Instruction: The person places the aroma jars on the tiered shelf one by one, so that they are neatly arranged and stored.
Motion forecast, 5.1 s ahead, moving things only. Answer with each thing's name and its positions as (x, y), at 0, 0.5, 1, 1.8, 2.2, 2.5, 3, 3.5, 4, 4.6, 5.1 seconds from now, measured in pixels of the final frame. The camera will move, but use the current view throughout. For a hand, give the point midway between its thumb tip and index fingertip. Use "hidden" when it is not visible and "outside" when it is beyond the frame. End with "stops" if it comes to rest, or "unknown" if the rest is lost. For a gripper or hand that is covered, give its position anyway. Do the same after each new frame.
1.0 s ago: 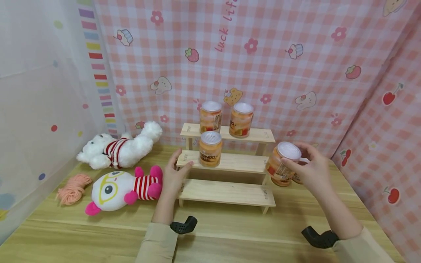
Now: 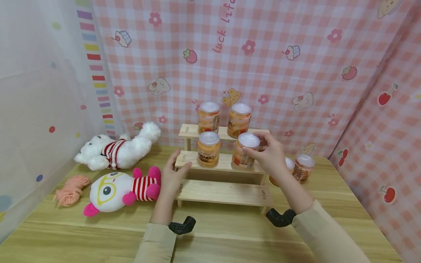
right hand: (245, 141) (240, 140) (239, 140) (255, 147) (273, 154) (290, 159) (304, 160) (302, 157) (300, 157) (300, 158) (306, 158)

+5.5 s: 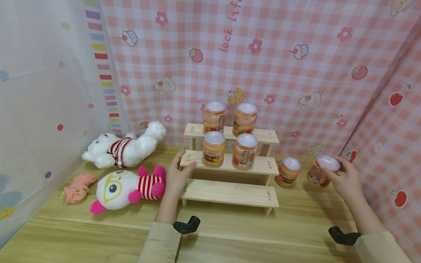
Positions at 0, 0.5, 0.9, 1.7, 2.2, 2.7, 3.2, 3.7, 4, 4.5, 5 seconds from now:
orange aroma jar with white lid: (323, 171) (322, 173) (313, 174) (266, 175) (234, 178) (217, 179) (213, 180) stops
right hand: (320, 160) (320, 161) (310, 161) (265, 163) (233, 168) (215, 169) (212, 170) (211, 170) (210, 170) (211, 170) (225, 173)

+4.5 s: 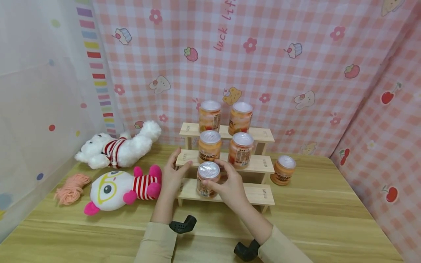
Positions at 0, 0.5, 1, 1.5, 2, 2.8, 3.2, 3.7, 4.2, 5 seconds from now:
right hand: (207, 169) (221, 172) (246, 178) (272, 176) (287, 167) (287, 157) (285, 158) (282, 159) (283, 161) (290, 161)

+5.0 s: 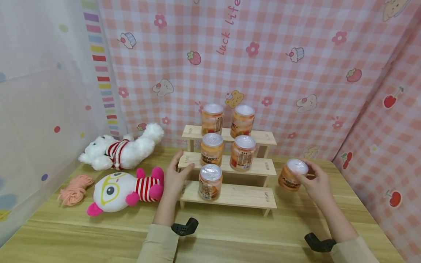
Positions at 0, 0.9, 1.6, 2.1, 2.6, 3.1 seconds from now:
orange aroma jar with white lid: (293, 175) (280, 180) (252, 184) (244, 185) stops
right hand: (292, 164) (280, 168) (251, 173) (242, 174) stops

